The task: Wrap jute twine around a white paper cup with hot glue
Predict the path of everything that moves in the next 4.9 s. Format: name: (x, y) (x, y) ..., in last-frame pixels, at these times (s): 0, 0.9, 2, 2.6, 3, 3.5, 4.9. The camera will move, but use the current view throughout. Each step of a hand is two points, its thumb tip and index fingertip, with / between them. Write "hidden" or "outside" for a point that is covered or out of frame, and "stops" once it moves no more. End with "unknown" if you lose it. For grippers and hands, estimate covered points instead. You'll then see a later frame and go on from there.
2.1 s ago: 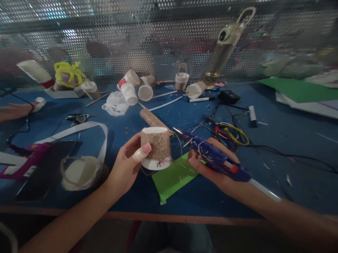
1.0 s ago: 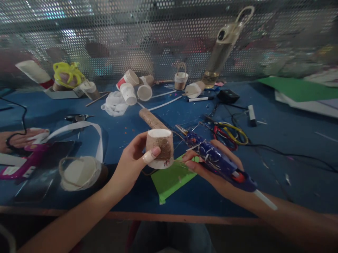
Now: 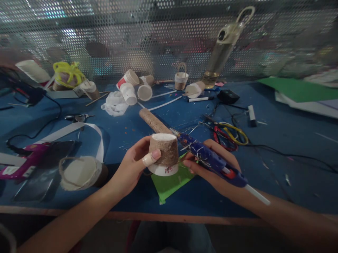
twine-wrapped white paper cup: (164, 154) (165, 154) (159, 149) (148, 143) stops
blue hot glue gun: (212, 160) (208, 157) (209, 170) (218, 180) (215, 184) (212, 182) (210, 174)
jute twine strand: (182, 160) (182, 161) (179, 161) (181, 141) stops
left hand: (159, 149)/(161, 138) (158, 147)/(163, 137) (154, 144)/(159, 133) (139, 141)/(144, 126) (144, 147)/(144, 126) (145, 147)/(142, 125) (142, 145)/(145, 127)
right hand: (186, 168)/(192, 159) (182, 166)/(189, 152) (182, 171)/(194, 166) (194, 175)/(206, 178) (194, 176)/(206, 180) (194, 176)/(206, 179) (194, 171)/(204, 174)

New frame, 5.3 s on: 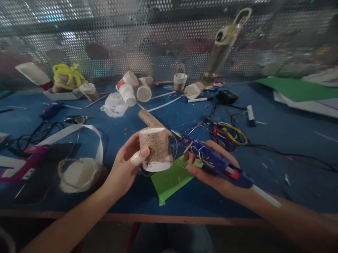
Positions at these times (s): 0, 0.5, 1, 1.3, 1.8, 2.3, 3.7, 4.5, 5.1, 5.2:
twine-wrapped white paper cup: (155, 149) (165, 156) (161, 154) (162, 154) (164, 155) (166, 156) (165, 155) (155, 147) (149, 144) (149, 144)
blue hot glue gun: (217, 162) (209, 175) (213, 164) (218, 154) (213, 149) (210, 148) (211, 153) (215, 169) (212, 177) (212, 179)
jute twine strand: (179, 163) (183, 165) (181, 161) (183, 166) (183, 155) (184, 155) (183, 160) (178, 146) stops
left hand: (147, 147)/(151, 131) (156, 152)/(162, 138) (156, 149)/(157, 135) (158, 152)/(157, 135) (159, 156)/(158, 136) (161, 162)/(159, 137) (162, 157)/(159, 136) (146, 143)/(152, 131) (142, 143)/(147, 131) (144, 143)/(147, 130)
right hand: (188, 165)/(198, 163) (185, 170)/(197, 171) (185, 168)/(190, 160) (187, 161)/(194, 158) (185, 158)/(191, 158) (185, 161)/(195, 159) (183, 159)/(191, 157) (189, 171)/(199, 171) (193, 174)/(207, 177) (193, 175)/(208, 177)

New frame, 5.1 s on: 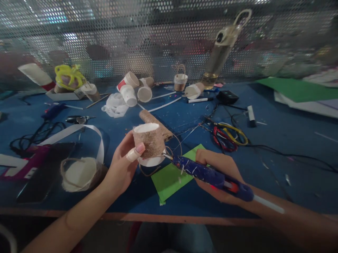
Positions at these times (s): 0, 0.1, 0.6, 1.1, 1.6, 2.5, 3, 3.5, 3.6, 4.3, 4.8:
twine-wrapped white paper cup: (149, 144) (150, 144) (150, 144) (152, 144) (151, 144) (157, 146) (164, 152) (163, 152) stops
blue hot glue gun: (212, 177) (212, 179) (212, 179) (210, 182) (210, 178) (218, 160) (206, 168) (205, 171) (202, 171) (207, 167) (210, 155)
jute twine strand: (180, 145) (180, 145) (180, 145) (180, 145) (180, 145) (180, 145) (181, 160) (179, 161) (179, 163) (178, 157) (180, 158)
left hand: (143, 142)/(147, 131) (145, 143)/(147, 130) (146, 144)/(146, 130) (147, 146)/(147, 130) (142, 139)/(148, 129) (148, 141)/(154, 134) (157, 144)/(163, 139) (158, 143)/(164, 137) (158, 144)/(163, 138) (154, 142)/(159, 135) (155, 144)/(158, 137)
right hand: (194, 174)/(208, 177) (193, 175)/(208, 177) (195, 174)/(211, 176) (194, 178)/(209, 179) (194, 175)/(210, 177) (195, 160)/(204, 163) (183, 165)/(193, 161) (185, 167)/(193, 165) (185, 168)/(192, 165) (188, 168)/(191, 160) (186, 159)/(190, 156)

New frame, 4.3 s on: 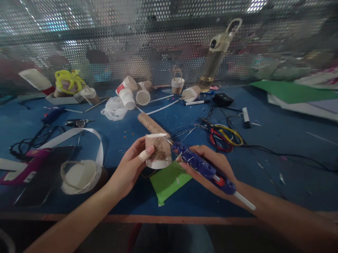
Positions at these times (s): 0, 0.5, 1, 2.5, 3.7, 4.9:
twine-wrapped white paper cup: (158, 150) (159, 152) (162, 154) (164, 156) (156, 164) (156, 162)
blue hot glue gun: (203, 168) (206, 156) (204, 153) (204, 164) (189, 181) (182, 176)
jute twine strand: (175, 159) (177, 159) (178, 160) (180, 163) (173, 146) (173, 146)
left hand: (152, 145)/(157, 137) (153, 146)/(156, 139) (155, 147)/(159, 139) (160, 153)/(164, 142) (139, 163)/(151, 139) (140, 161)/(151, 137)
right hand: (185, 169)/(188, 161) (183, 160)/(187, 157) (181, 158)/(186, 157) (181, 167)/(187, 161) (198, 178)/(181, 165) (216, 94)/(220, 89)

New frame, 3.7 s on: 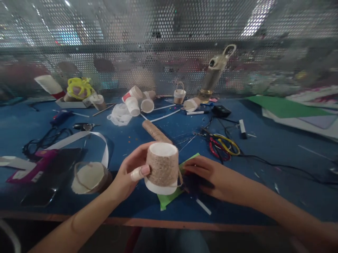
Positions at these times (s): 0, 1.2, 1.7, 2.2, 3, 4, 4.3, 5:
twine-wrapped white paper cup: (162, 167) (162, 165) (157, 155) (151, 148) (153, 151) (156, 153) stops
blue hot glue gun: (191, 185) (186, 179) (186, 179) (184, 181) hidden (209, 176) (208, 178) (211, 178)
left hand: (147, 166)/(157, 145) (148, 164)/(157, 143) (144, 148)/(152, 137) (140, 142)/(147, 132) (146, 145)/(148, 132) (153, 154)/(150, 136) (156, 156)/(151, 136) (150, 152)/(151, 135)
right hand: (198, 185)/(182, 171) (216, 105)/(219, 101) (208, 122)/(200, 121) (202, 184)/(181, 173) unknown

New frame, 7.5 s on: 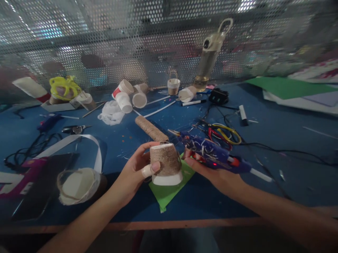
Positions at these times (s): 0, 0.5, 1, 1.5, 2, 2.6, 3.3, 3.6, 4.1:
twine-wrapped white paper cup: (166, 164) (164, 161) (165, 161) (163, 158) (162, 157) (160, 156) (159, 155) (159, 156) (164, 159)
blue hot glue gun: (214, 154) (207, 171) (209, 175) (215, 170) (215, 155) (210, 153) (212, 152) (211, 147) (205, 143)
jute twine strand: (183, 161) (180, 168) (182, 171) (182, 168) (181, 165) (180, 169) (181, 168) (181, 161) (182, 161)
left hand: (159, 162)/(159, 146) (158, 157)/(159, 144) (158, 156)/(163, 146) (157, 153)/(162, 146) (155, 152)/(158, 144) (152, 151)/(156, 144) (152, 149)/(154, 144) (152, 151)/(155, 143) (154, 155)/(156, 144)
right hand: (187, 158)/(189, 156) (186, 173)/(187, 168) (189, 174)/(193, 170) (189, 170)/(194, 168) (187, 160)/(183, 161) (186, 180)/(193, 165) (190, 171)/(194, 166) (190, 162)/(200, 160) (186, 157)/(195, 158)

